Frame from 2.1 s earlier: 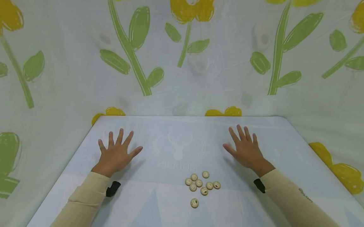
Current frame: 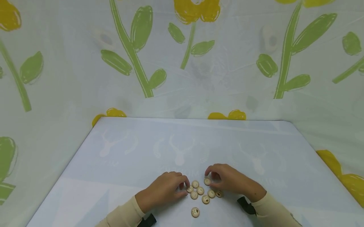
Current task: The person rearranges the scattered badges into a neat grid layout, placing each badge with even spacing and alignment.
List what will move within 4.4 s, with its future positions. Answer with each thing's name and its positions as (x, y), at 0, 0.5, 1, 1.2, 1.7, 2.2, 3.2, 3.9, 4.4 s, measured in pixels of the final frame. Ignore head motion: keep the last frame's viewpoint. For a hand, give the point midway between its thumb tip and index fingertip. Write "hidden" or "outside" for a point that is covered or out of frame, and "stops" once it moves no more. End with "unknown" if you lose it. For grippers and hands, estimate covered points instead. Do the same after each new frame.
round beige badge: (208, 181) (208, 181) (207, 182) (207, 182) (207, 182) (206, 182) (201, 168) (199, 165) (198, 165)
right hand: (206, 183) (206, 183) (207, 183) (206, 183) (207, 183) (205, 184) (200, 171) (198, 167) (197, 167)

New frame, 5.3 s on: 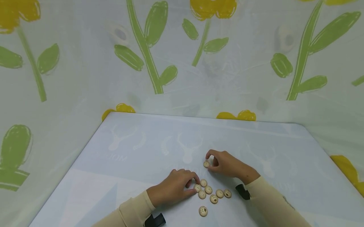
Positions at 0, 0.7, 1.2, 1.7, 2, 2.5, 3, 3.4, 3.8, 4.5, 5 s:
round beige badge: (204, 183) (204, 183) (204, 183) (204, 183) (204, 182) (204, 182) (204, 182) (205, 181) (208, 178) (211, 172) (213, 167)
right hand: (207, 166) (209, 170) (207, 177) (203, 184) (203, 184) (203, 185) (203, 184) (204, 184) (206, 180) (209, 174) (213, 170)

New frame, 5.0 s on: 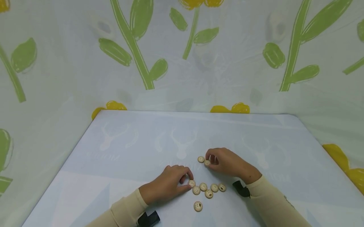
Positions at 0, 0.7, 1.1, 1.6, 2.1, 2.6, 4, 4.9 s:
right hand: (206, 166) (208, 164) (209, 164) (209, 163) (208, 163) (209, 163) (202, 184) (201, 187)

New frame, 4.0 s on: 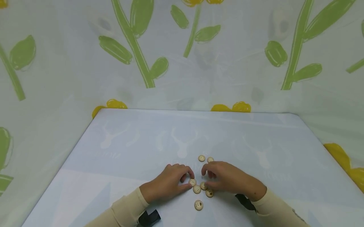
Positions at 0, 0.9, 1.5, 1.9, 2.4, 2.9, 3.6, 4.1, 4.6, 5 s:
round beige badge: (204, 186) (204, 186) (204, 186) (204, 185) (204, 184) (205, 179) (209, 172) (212, 169) (214, 166) (216, 164)
right hand: (203, 183) (202, 186) (203, 188) (202, 188) (202, 187) (205, 181) (208, 176) (210, 173) (213, 169) (215, 167)

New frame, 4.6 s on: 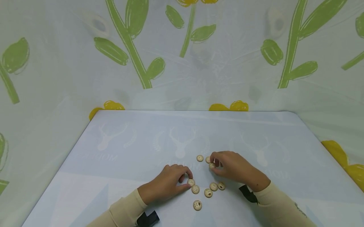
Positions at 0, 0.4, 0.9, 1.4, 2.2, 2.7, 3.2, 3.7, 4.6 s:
round beige badge: (212, 165) (214, 163) (216, 162) (218, 162) (218, 161) (219, 160) (218, 160) (218, 160) hidden
right hand: (210, 169) (213, 167) (215, 165) (217, 164) (217, 163) (217, 162) (217, 163) (217, 162) (212, 178)

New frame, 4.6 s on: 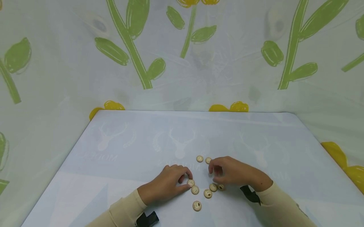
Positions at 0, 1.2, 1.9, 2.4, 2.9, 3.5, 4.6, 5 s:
round beige badge: (213, 187) (213, 187) (213, 186) (212, 186) (212, 183) (214, 175) (218, 170) (219, 169)
right hand: (211, 179) (212, 188) (211, 188) (211, 187) (211, 184) (213, 178) (217, 171) (218, 171)

